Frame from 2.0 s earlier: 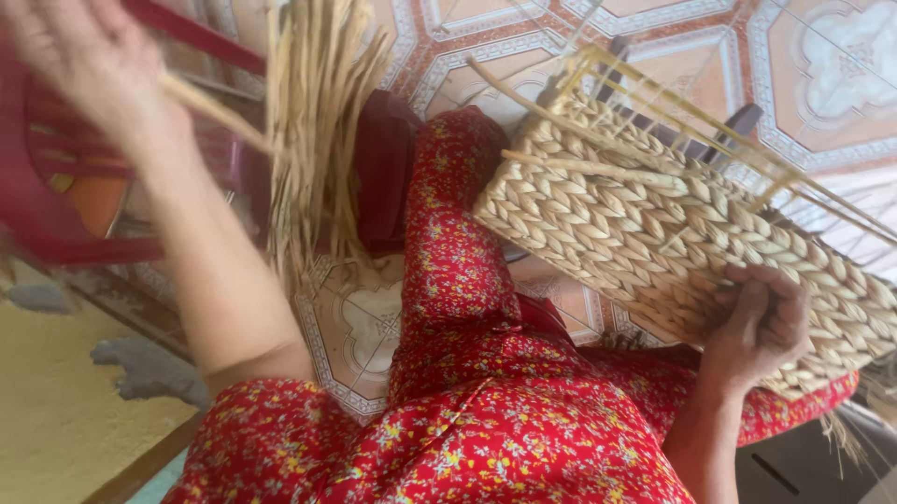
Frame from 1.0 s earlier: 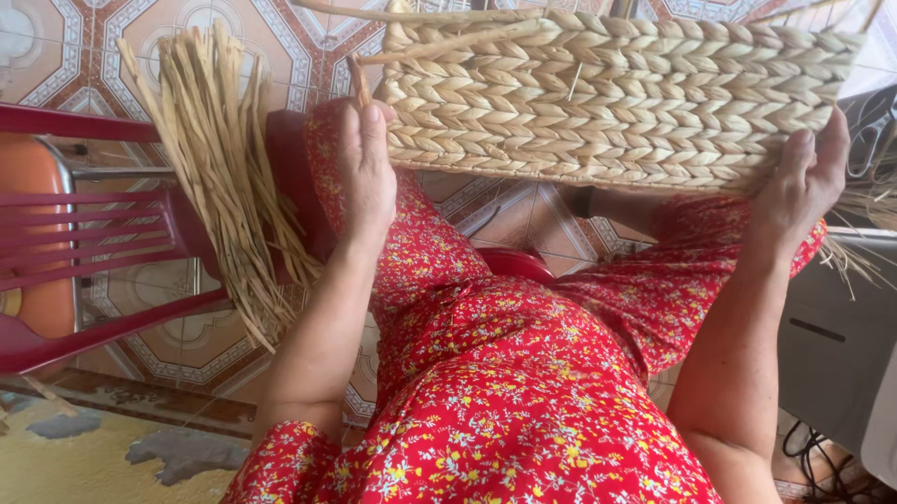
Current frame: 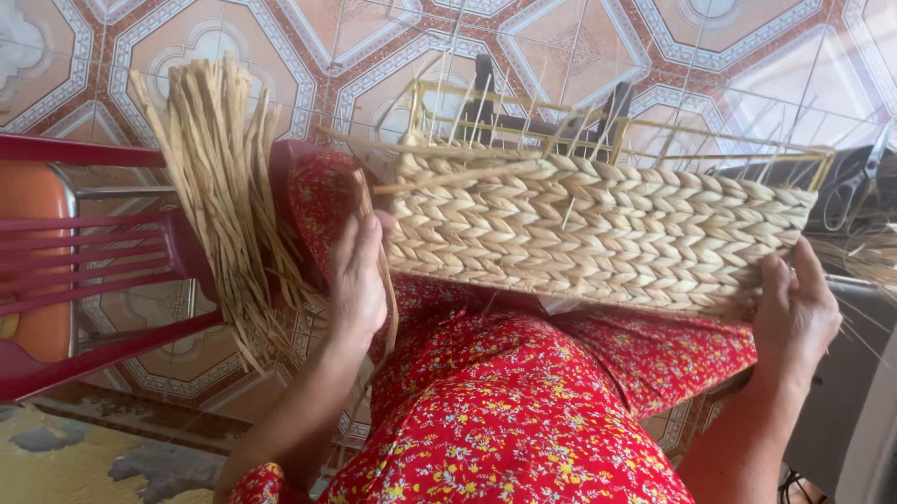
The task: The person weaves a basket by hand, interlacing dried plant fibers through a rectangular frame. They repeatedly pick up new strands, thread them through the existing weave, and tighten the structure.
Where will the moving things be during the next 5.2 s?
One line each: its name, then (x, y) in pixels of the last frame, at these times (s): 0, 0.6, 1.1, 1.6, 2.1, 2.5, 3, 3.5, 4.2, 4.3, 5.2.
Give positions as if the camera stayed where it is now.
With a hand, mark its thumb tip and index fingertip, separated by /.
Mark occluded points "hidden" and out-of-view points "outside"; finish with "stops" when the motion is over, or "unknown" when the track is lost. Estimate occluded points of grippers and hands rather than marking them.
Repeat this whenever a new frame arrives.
rectangular woven basket with yellow frame: (596, 210) (601, 179) (596, 193) (586, 192) (590, 189) (591, 230) (597, 211) stops
long dried fiber strand: (388, 287) (389, 300) (374, 328) (373, 314) (242, 217) (280, 276) (293, 245) (254, 229) (260, 247) (263, 257) (279, 336)
left hand: (365, 219)/(391, 228) (360, 237)/(376, 236) (367, 245)/(390, 250) (357, 237)/(380, 241) (264, 228)/(263, 202) (472, 262)/(466, 253) (515, 213)/(507, 206) (520, 208)/(510, 200) (471, 211)/(471, 201) (470, 214)/(455, 208) (500, 229)/(489, 213)
right hand: (775, 260)/(799, 234) (753, 277)/(790, 258) (747, 273)/(769, 260) (738, 265)/(758, 254) (744, 276)/(761, 261) (539, 212)/(549, 196) (551, 228)/(559, 232) (534, 247)/(541, 250) (529, 211)/(528, 201) (514, 227)/(514, 213) (525, 199)/(529, 194)

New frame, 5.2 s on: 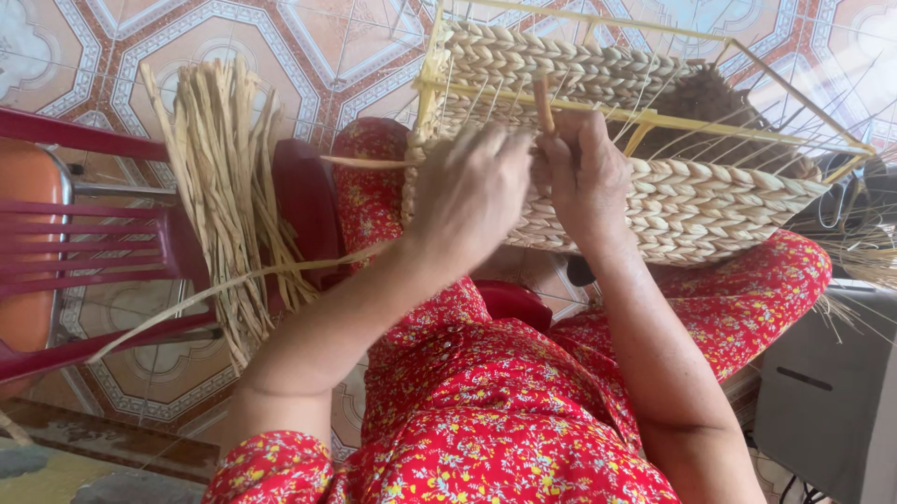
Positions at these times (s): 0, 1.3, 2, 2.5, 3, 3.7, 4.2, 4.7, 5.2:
long dried fiber strand: (308, 265) (305, 156) (245, 192) (322, 131) (288, 151) (294, 200) (297, 231) (245, 238) (351, 75)
left hand: (537, 159)/(527, 142) (498, 161)/(480, 138) (508, 176)/(507, 170) (477, 186)/(450, 143) (468, 159)/(453, 146) (491, 172)/(484, 180) (418, 165)/(429, 146) (445, 170)/(453, 158) (460, 144)/(472, 129)
right hand: (558, 139)/(564, 131) (504, 152)/(511, 140) (511, 141)/(509, 132) (512, 133)/(520, 131) (483, 155)/(490, 136) (500, 140)/(497, 137) (492, 141)/(495, 137) (489, 155)/(489, 141) (489, 139)/(492, 132)

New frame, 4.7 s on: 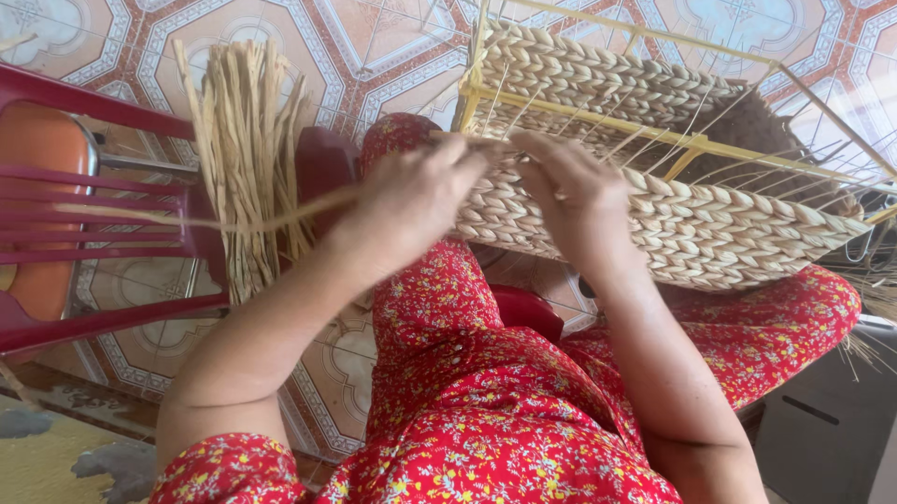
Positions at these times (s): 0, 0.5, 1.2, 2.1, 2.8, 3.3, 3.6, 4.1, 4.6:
long dried fiber strand: (273, 223) (391, 65) (321, 103) (355, 145) (372, 136) (319, 110) (333, 123) (326, 238) (264, 184)
left hand: (477, 169)/(486, 157) (494, 144)/(506, 130) (466, 175)/(457, 157) (468, 161)/(456, 128) (468, 168)/(475, 156) (482, 168)/(465, 156) (489, 143)/(487, 140) (462, 146)/(450, 147) (444, 153)/(447, 145)
right hand: (525, 157)/(526, 143) (525, 141)/(529, 134) (515, 147)/(514, 140) (510, 144)/(503, 141) (529, 140)/(535, 134) (496, 143)/(500, 137) (512, 140)/(517, 132) (498, 143)/(497, 138) (471, 157)/(477, 135)

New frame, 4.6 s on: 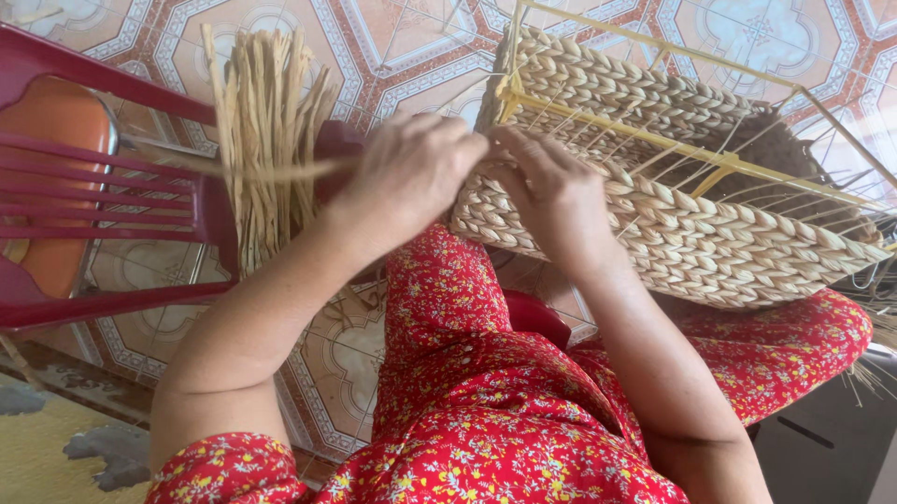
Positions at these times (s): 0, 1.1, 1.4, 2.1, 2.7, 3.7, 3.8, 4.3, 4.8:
rectangular woven basket with yellow frame: (676, 171) (669, 176) (667, 177) (670, 174) (669, 170) (654, 160) (651, 160) (631, 163) (630, 161)
long dried fiber strand: (294, 172) (630, 68) (609, 64) (472, 126) (366, 146) (587, 166) (580, 118) (501, 114) (478, 104)
left hand: (472, 154)/(475, 146) (491, 126)/(510, 119) (501, 124)/(505, 123) (446, 102)/(455, 102) (333, 142)/(348, 144) (508, 188)/(501, 179) (493, 186)/(497, 177) (488, 137)/(494, 125) (484, 122)/(492, 113)
right hand: (501, 159)/(509, 137) (516, 159)/(507, 126) (514, 156)/(500, 130) (568, 192)/(555, 191) (521, 213)/(505, 190) (594, 219)/(612, 204) (558, 180)/(577, 167) (492, 140)/(509, 134) (475, 144)/(494, 129)

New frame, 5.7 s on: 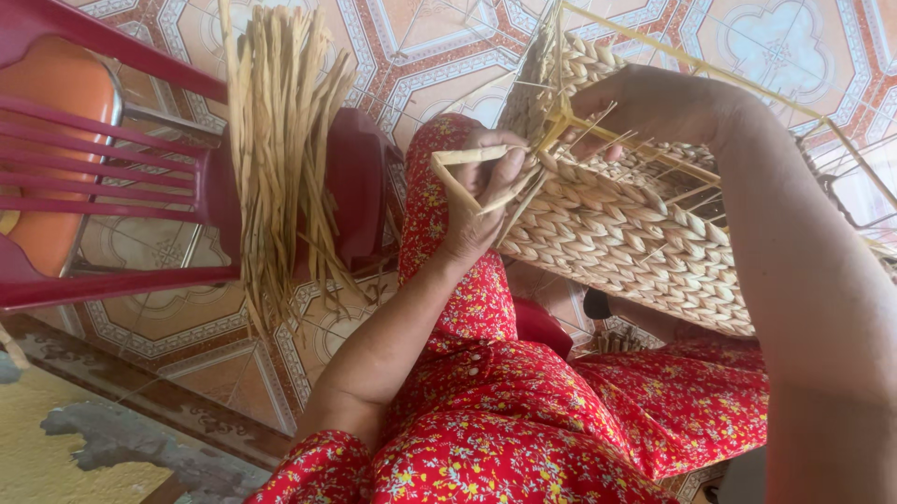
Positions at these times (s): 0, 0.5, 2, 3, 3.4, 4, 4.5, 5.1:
rectangular woven basket with yellow frame: (673, 193) (674, 196) (707, 207) (784, 269) (766, 281) (760, 259) (729, 255) (727, 250)
long dried fiber strand: (455, 182) (513, 170) hidden hidden hidden hidden hidden hidden
left hand: (518, 156)/(524, 150) (510, 153)/(520, 149) (526, 175)/(513, 166) (690, 293)/(702, 255) (782, 339)/(794, 297) (774, 355)/(757, 337) (763, 365)/(767, 340) (760, 368)/(768, 341)
right hand: (592, 136)/(575, 130) (644, 132)/(635, 128) (715, 193)/(693, 190) outside (876, 138)/(852, 157) (782, 410)/(825, 407) (765, 402)/(777, 406) (767, 394)/(798, 400)

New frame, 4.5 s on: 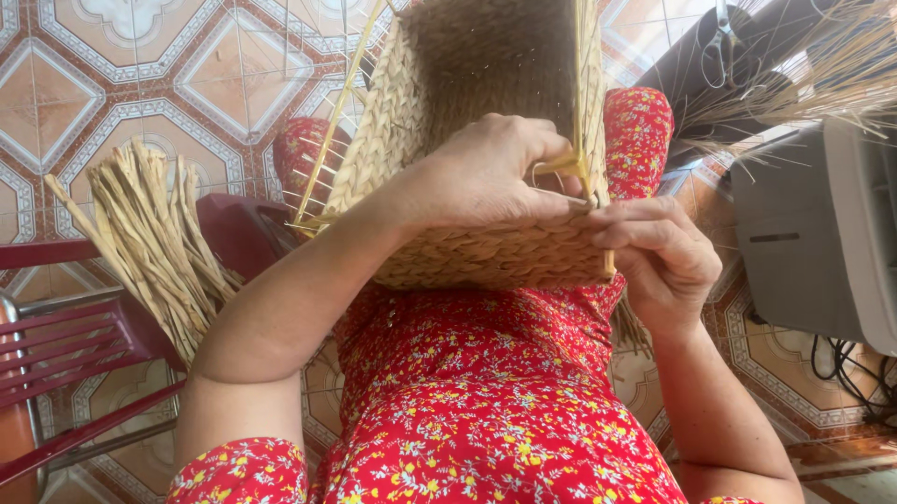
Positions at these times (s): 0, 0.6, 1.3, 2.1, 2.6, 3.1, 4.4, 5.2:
rectangular woven basket with yellow frame: (476, 140) (473, 137) (478, 136) (464, 137) (467, 138) (461, 137) (454, 140) (452, 141)
left hand: (565, 211)/(567, 184) (570, 214)/(572, 184) (581, 212)/(577, 182) (579, 211)/(572, 179) (574, 205)/(573, 180) (577, 199)/(568, 173) (558, 158)/(566, 184) (547, 181)/(574, 185)
right hand: (607, 237)/(610, 235) (606, 228)/(624, 218) (597, 222)/(591, 207) (605, 225)/(616, 206) (606, 208)/(617, 204) (590, 205)/(592, 196) (592, 197)/(604, 203) (582, 220)/(580, 201)

